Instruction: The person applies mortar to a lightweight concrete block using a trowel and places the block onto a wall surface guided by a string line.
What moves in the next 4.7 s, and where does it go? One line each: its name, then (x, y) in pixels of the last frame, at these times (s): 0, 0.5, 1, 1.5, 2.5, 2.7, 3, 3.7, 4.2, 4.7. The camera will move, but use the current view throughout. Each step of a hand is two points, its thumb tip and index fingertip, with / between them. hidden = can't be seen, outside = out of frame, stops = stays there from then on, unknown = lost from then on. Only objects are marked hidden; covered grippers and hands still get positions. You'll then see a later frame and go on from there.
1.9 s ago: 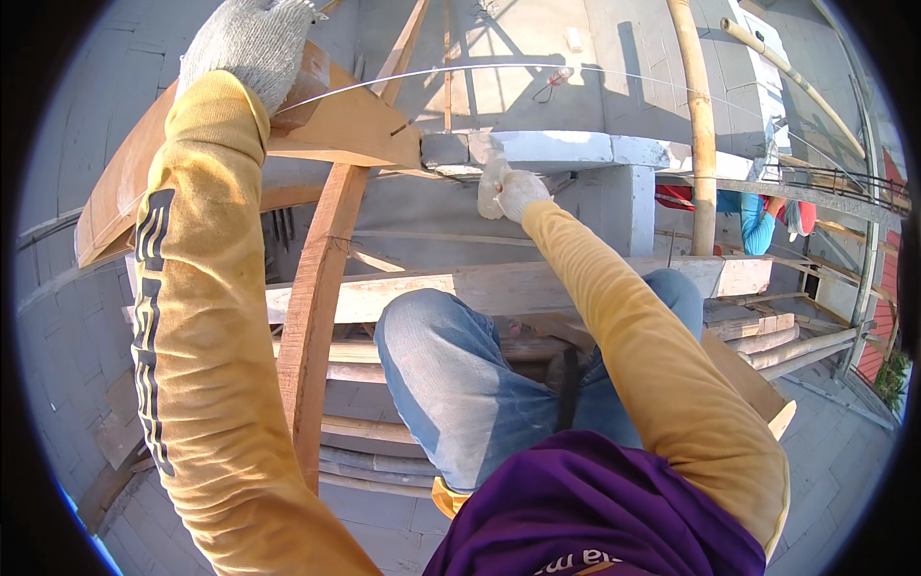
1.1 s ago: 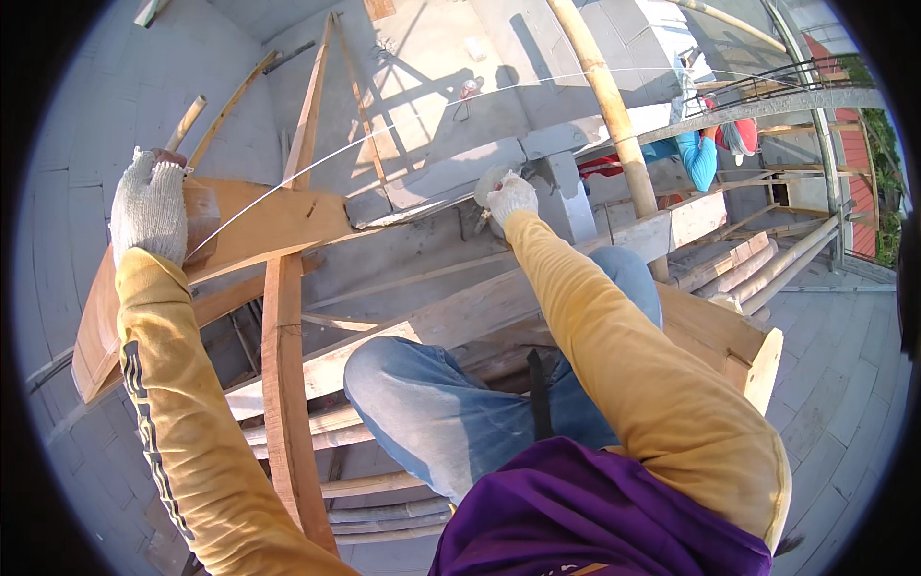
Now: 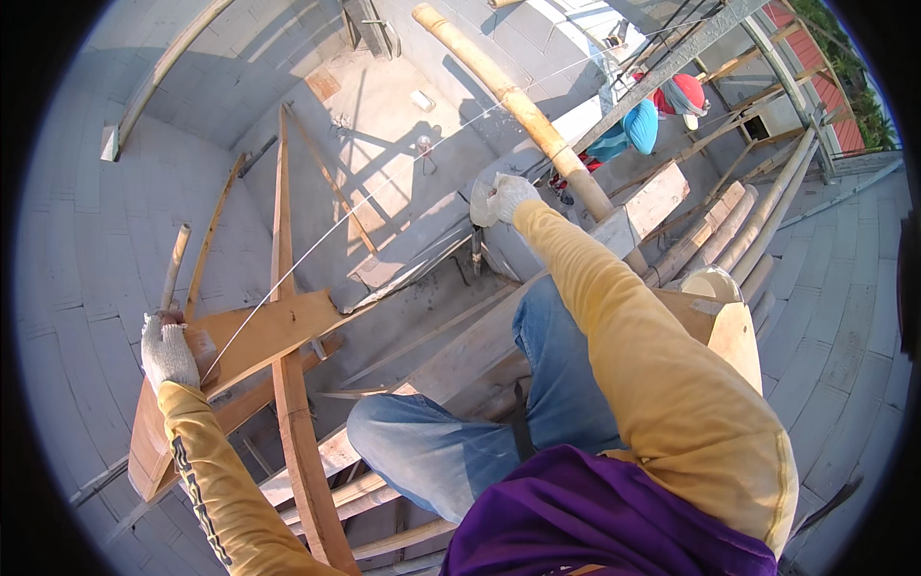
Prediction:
translucent plastic water container: (485, 202) (503, 176) (509, 153) (416, 211) (437, 228) (472, 191) (524, 142) (434, 211) (464, 234) (407, 264)
left hand: (166, 320)/(175, 320) (167, 312)/(177, 312) (162, 331)/(173, 327) (160, 330)/(170, 325) (158, 327)/(169, 327) (159, 330)/(171, 331) (158, 336)/(169, 335) (164, 325)/(174, 321) (174, 295)/(176, 292) (173, 308)/(169, 305)
right hand: (488, 194)/(498, 190) (514, 165)/(524, 163) (512, 157)/(518, 152) (424, 221)/(428, 218) (440, 215)/(441, 215) (479, 182)/(483, 179) (531, 131)/(540, 131) (441, 212)/(446, 205) (445, 237)/(448, 223) (410, 271)/(406, 259)

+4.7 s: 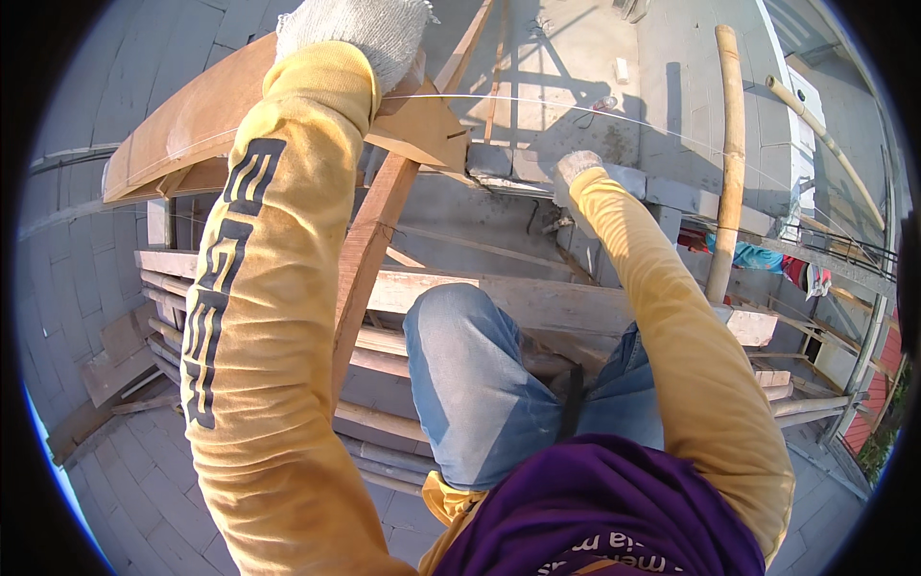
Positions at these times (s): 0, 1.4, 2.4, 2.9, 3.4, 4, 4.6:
translucent plastic water container: (567, 187) (795, 367) (800, 335) hidden hidden hidden hidden
left hand: (391, 2)/(372, 0) (320, 9)/(333, 14) (315, 9)/(326, 13) (353, 6)/(354, 12) outside outside outside
right hand: (565, 194)/(567, 182) (788, 377)/(791, 379) (788, 366)/(792, 363) (747, 399)/(743, 397) (783, 417)/(772, 409) (785, 428)/(775, 416) (781, 428)/(764, 424)

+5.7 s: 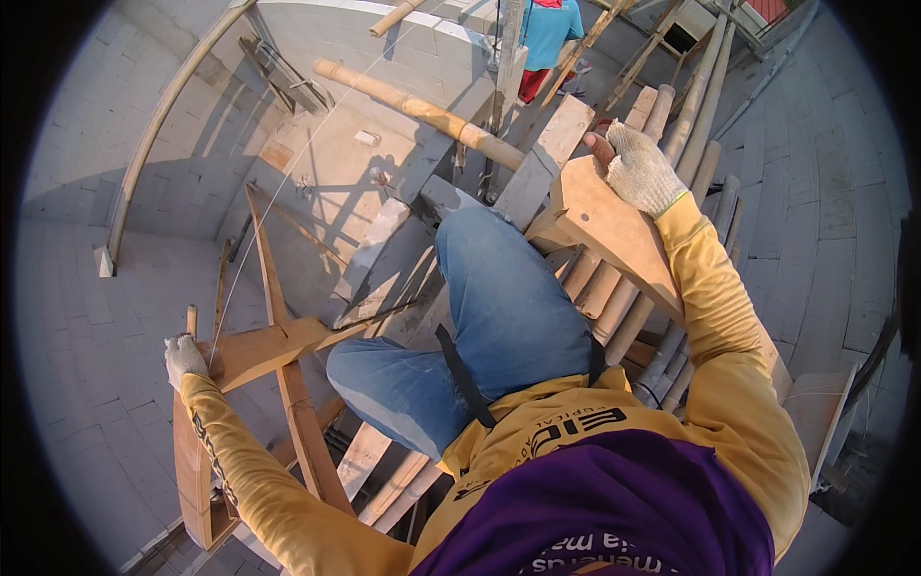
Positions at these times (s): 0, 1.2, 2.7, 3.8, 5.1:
left hand: (180, 300)/(184, 302) (170, 306)/(170, 292) (173, 334)/(179, 333) (180, 311)/(186, 310) (185, 301)/(188, 299)
right hand: (626, 131)/(641, 152) (667, 117)/(672, 132) (659, 139)/(658, 174) (643, 128)/(649, 154) (642, 129)/(655, 139)

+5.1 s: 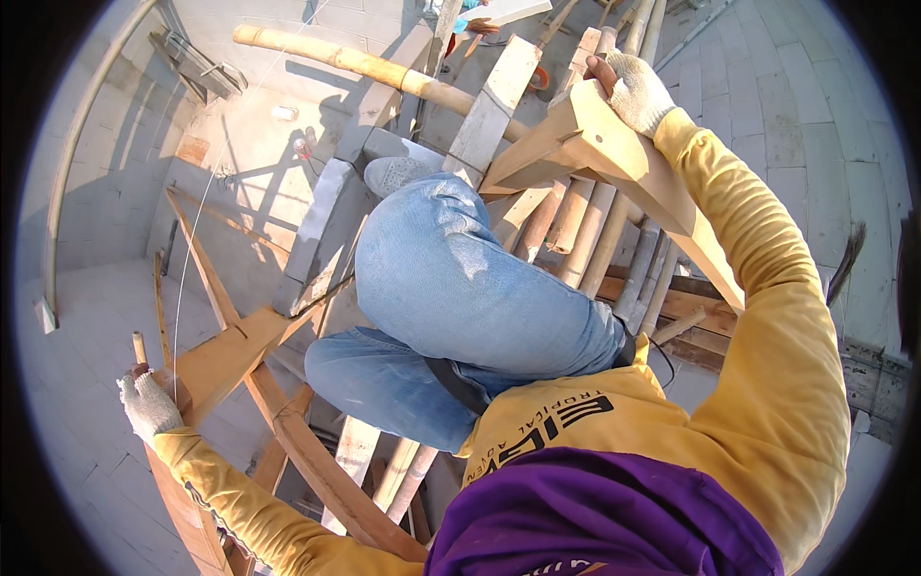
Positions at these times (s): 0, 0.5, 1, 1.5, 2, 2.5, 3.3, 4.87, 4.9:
white mortar bucket: (599, 122) (599, 122) (599, 122) (599, 122) (599, 122) (599, 122) (633, 89) (764, 242) (762, 240)
left hand: (138, 370)/(141, 366) (136, 367)/(138, 364) (137, 370)/(139, 362) (140, 368)/(142, 369) (146, 383)/(149, 378) (146, 398)/(150, 397) (147, 392)/(151, 386) (136, 373)/(138, 368) (136, 374)/(138, 369)
right hand: (591, 62)/(600, 72) (590, 60)/(596, 75) (589, 63)/(587, 69) (596, 60)/(601, 74) (640, 65)/(634, 70) (659, 181)/(648, 153) (690, 68)/(692, 84) (857, 248)/(843, 239) (854, 246)/(841, 237)

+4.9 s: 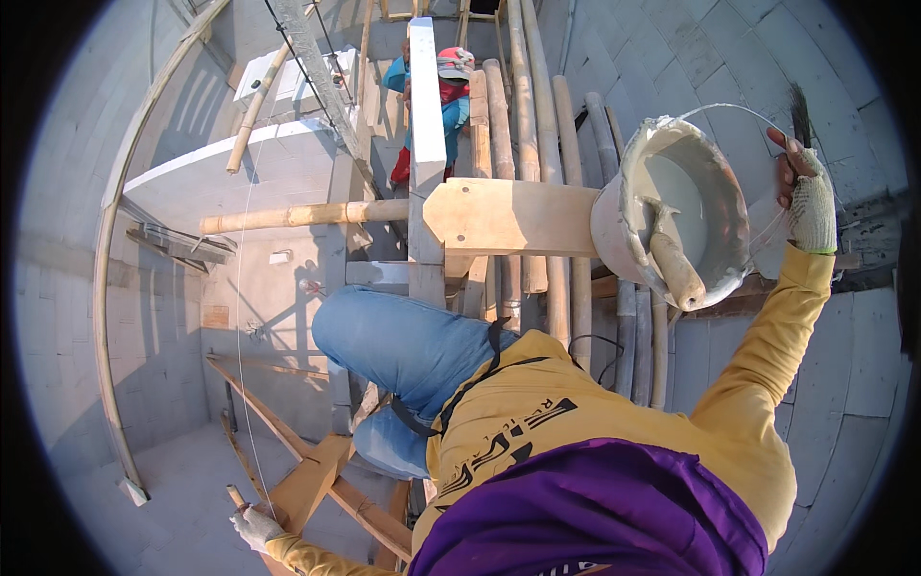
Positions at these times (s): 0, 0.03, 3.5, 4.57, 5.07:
wooden-handled trowel: (666, 245) (666, 245) (716, 205) (728, 195) (731, 186)
right hand: (787, 134)/(772, 131) (783, 135)/(769, 131) (764, 228)/(758, 254) (774, 220)/(763, 251) (780, 214)/(769, 245)

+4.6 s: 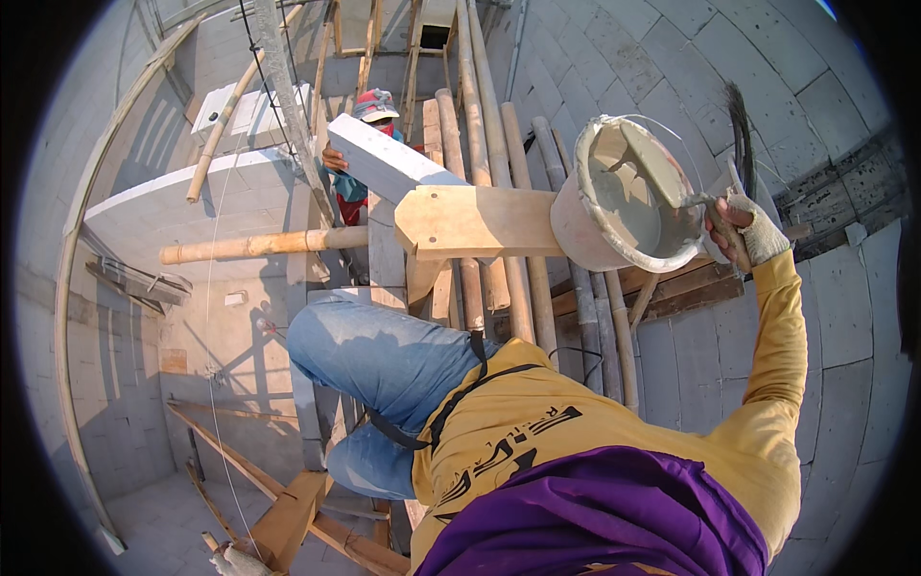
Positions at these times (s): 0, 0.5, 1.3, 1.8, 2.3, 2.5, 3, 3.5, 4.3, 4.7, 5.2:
wooden-handled trowel: (676, 184) (678, 175) (609, 82) (324, 190) (289, 401) (306, 434) (313, 430) (313, 392) (307, 370) (291, 359) (308, 369)
right hand: (722, 194)/(716, 226) (726, 188)/(720, 219) (676, 84)/(675, 122) (332, 143)/(376, 143) (295, 374)/(295, 362) (311, 399)/(306, 400) (324, 388)/(316, 392) (322, 342)/(312, 350) (329, 351)/(325, 348) (304, 361)/(314, 359) (338, 354)/(324, 349)

